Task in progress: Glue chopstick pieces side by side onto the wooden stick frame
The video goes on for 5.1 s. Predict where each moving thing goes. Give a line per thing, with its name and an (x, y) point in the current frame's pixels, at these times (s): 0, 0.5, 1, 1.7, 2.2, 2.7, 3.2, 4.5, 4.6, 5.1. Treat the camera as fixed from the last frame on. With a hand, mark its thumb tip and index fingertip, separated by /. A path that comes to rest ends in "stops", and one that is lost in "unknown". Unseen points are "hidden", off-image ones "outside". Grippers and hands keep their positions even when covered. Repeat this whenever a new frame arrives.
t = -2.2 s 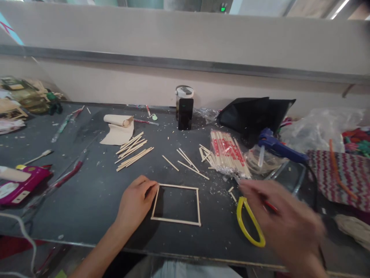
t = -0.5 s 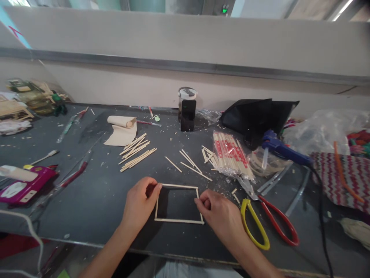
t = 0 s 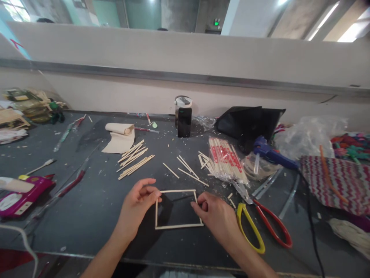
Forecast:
rectangular wooden stick frame: (177, 209) (185, 192) (186, 199) (187, 204) (188, 211) (184, 212) stops
left hand: (159, 190)/(156, 182) (162, 182)/(163, 178) (166, 185)/(167, 184) (167, 190)/(168, 188) (168, 195)/(170, 197) (161, 193)/(166, 192) (163, 192)/(164, 196) stops
right hand: (196, 201)/(201, 209) (204, 188)/(208, 194) (207, 188)/(205, 186) (206, 187)/(202, 187) (204, 190)/(201, 190) (204, 193)/(200, 194) (205, 193)/(201, 197) stops

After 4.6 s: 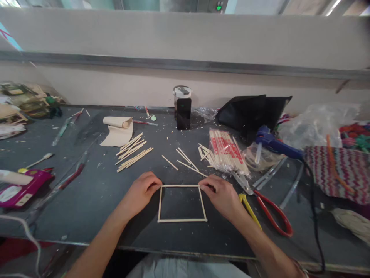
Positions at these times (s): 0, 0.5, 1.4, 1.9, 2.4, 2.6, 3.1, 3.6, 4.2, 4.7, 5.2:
left hand: (159, 184)/(162, 188) (158, 184)/(160, 189) (129, 182)/(124, 198) (172, 228)/(174, 239) (207, 248)/(222, 248) (214, 269)/(225, 231) (213, 268)/(230, 260) (155, 201)/(154, 205) (158, 222)/(159, 217) (157, 221)/(159, 221) (154, 215)/(154, 211)
right hand: (204, 184)/(200, 188) (205, 185)/(200, 189) (205, 182)/(201, 183) (209, 197)/(210, 213) (211, 247)/(205, 229) (227, 226)/(224, 209) (219, 216)/(210, 213) (211, 204)/(207, 200) (210, 220)/(206, 215) (210, 220)/(205, 221) (224, 212)/(225, 219)

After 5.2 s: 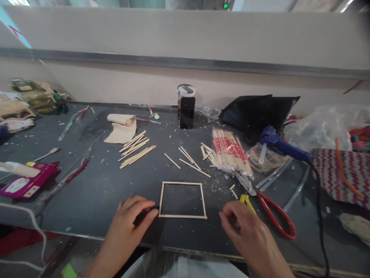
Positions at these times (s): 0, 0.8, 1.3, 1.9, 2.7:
left hand: (155, 211)/(155, 207) (163, 180)/(166, 183) (163, 180)/(165, 182) (164, 160)/(165, 162) (163, 165)/(164, 168)
right hand: (225, 212)/(226, 218) (203, 184)/(198, 185) (204, 182)/(199, 185) (212, 173)/(209, 177) (212, 174)/(211, 177)

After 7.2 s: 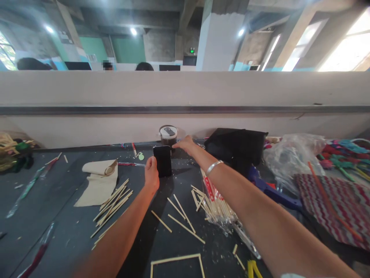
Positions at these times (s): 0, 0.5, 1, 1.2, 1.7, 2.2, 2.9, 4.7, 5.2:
black smartphone: (163, 161) (161, 163) (160, 170) (158, 175) (157, 197) (165, 192) (164, 150) (171, 147) (171, 148)
cup with white and grey lid: (168, 137) (168, 137) (175, 139) (180, 139) (187, 169) (213, 208) (209, 212) (229, 237) (229, 225)
left hand: (155, 156)/(158, 161) (153, 159)/(157, 162) (152, 163)/(156, 168) (150, 169)/(154, 173) (148, 187)/(152, 188) (157, 182)/(159, 184) (157, 144)/(159, 147) (164, 142)/(166, 147) (164, 142)/(166, 146)

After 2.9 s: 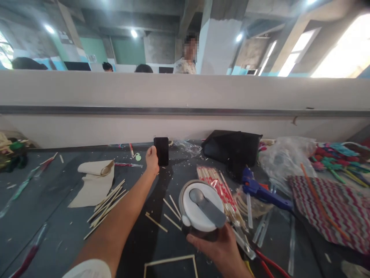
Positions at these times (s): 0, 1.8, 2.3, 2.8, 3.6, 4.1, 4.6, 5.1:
black smartphone: (161, 151) (168, 148) stops
cup with white and grey lid: (203, 212) (221, 236) (221, 224) stops
black fabric bag: (232, 148) (232, 148) (232, 148) (231, 146) (219, 145) (216, 146) (211, 147) (193, 147)
left hand: (155, 145)/(157, 148) (161, 143)/(164, 148) stops
right hand: (190, 235)/(195, 214) (220, 244)/(215, 225) (249, 160)/(241, 158) (221, 153)/(223, 135) (201, 153)/(201, 145) (216, 138)/(220, 140) (224, 143)/(219, 143) (200, 141)/(197, 140)

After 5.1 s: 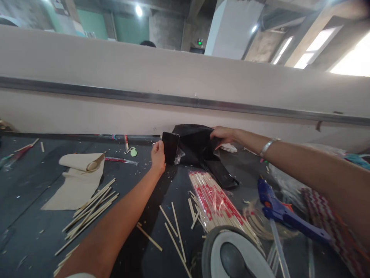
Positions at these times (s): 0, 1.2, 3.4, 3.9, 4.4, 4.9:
black smartphone: (170, 148) (179, 152) (181, 159) (195, 177) stops
cup with white and grey lid: (237, 256) (237, 256) (237, 256) outside outside outside
black fabric bag: (198, 146) (195, 146) (206, 151) stops
left hand: (162, 140)/(165, 145) (171, 146)/(174, 151) (171, 149)/(170, 147) outside unknown
right hand: (207, 140)/(203, 138) (203, 140)/(202, 136) outside/(270, 257) outside/(240, 244) outside/(238, 267) outside/(250, 266)

